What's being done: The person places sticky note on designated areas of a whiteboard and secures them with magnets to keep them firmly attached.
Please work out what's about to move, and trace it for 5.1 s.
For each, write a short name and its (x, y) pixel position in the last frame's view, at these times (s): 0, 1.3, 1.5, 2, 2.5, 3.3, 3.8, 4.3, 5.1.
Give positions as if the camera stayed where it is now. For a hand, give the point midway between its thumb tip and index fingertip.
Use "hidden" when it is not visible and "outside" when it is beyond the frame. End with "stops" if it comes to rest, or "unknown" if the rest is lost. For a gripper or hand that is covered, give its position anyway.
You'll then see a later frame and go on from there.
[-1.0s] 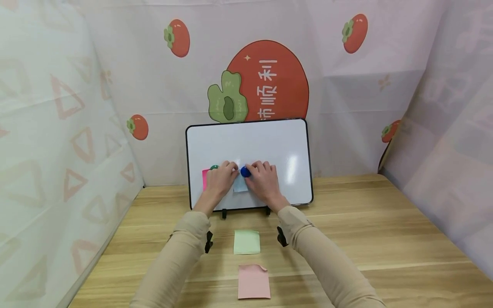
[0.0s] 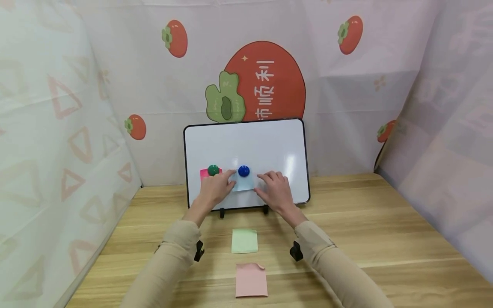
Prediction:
left hand: (236, 178) (240, 223) (241, 230) (243, 241) (245, 250) (243, 261) (243, 265) (241, 271) (239, 272)
right hand: (256, 184) (272, 209) (276, 214) (284, 222) (292, 229) (300, 241) (306, 250) (313, 256) (312, 256)

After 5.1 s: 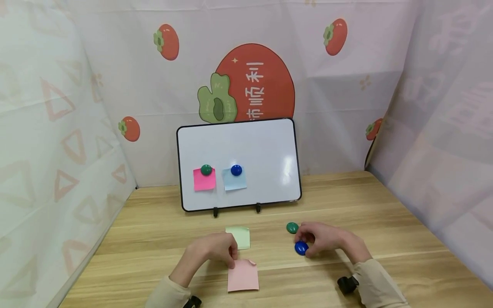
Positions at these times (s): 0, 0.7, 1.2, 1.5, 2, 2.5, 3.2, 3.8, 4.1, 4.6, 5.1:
pale pink sticky note: (243, 275) (243, 273) (244, 273) (244, 272) (246, 270) (247, 271) (250, 262) (252, 249) (254, 241) (258, 218) (259, 210)
left hand: (230, 268) (231, 265) (233, 264) (235, 263) (237, 262) (239, 260) (242, 251) (244, 238) (246, 230) (248, 211) (251, 201)

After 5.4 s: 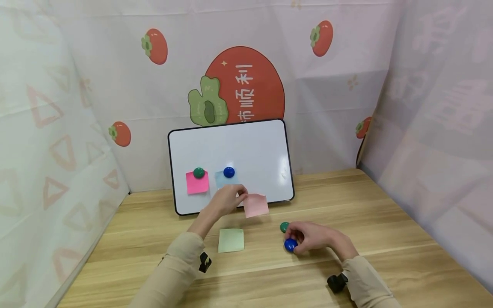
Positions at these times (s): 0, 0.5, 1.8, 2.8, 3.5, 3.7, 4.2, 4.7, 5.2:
pale pink sticky note: (256, 205) (258, 198) (255, 178) stops
round blue magnet: (290, 245) (291, 245) (291, 245) (290, 245) (283, 234) (281, 231) (272, 213) (265, 193) (259, 180)
left hand: (247, 197) (249, 190) (248, 170) stops
right hand: (292, 247) (292, 247) (292, 247) (291, 247) (283, 237) (280, 233) (272, 215) (265, 196) (260, 182)

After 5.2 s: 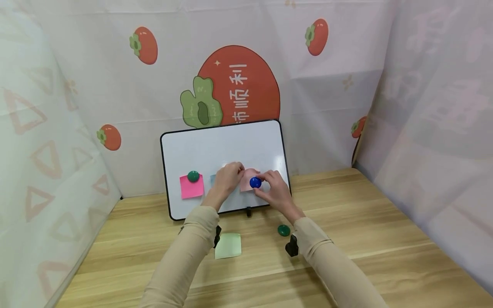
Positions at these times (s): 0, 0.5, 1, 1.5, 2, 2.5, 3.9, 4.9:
round blue magnet: (255, 182) (253, 172) stops
left hand: (243, 172) (244, 172) (244, 171) (244, 171) (242, 171) (241, 175) (230, 206) (224, 222)
right hand: (256, 185) (253, 173) (251, 172) (251, 172) (251, 173) (252, 179) (263, 200) (274, 214)

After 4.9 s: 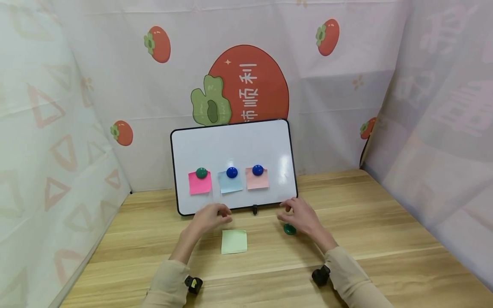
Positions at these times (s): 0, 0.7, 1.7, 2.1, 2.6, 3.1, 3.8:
left hand: (231, 219) (227, 227) (224, 238) (224, 238) (224, 236) (226, 235) (229, 233)
right hand: (280, 213) (285, 222) (288, 232) stops

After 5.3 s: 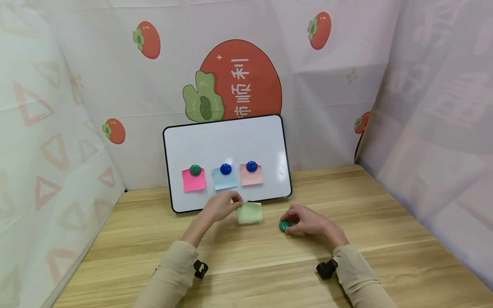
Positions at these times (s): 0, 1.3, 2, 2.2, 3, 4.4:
light green sticky note: (250, 214) (266, 190) (273, 178) (274, 175) (278, 170) (276, 170)
round green magnet: (285, 226) (285, 226) (286, 225) (285, 225) (285, 225) (282, 204)
left hand: (242, 206) (260, 183) (266, 171) (267, 168) (270, 163) (269, 163)
right hand: (284, 228) (284, 228) (284, 227) (284, 228) (283, 228) (281, 206)

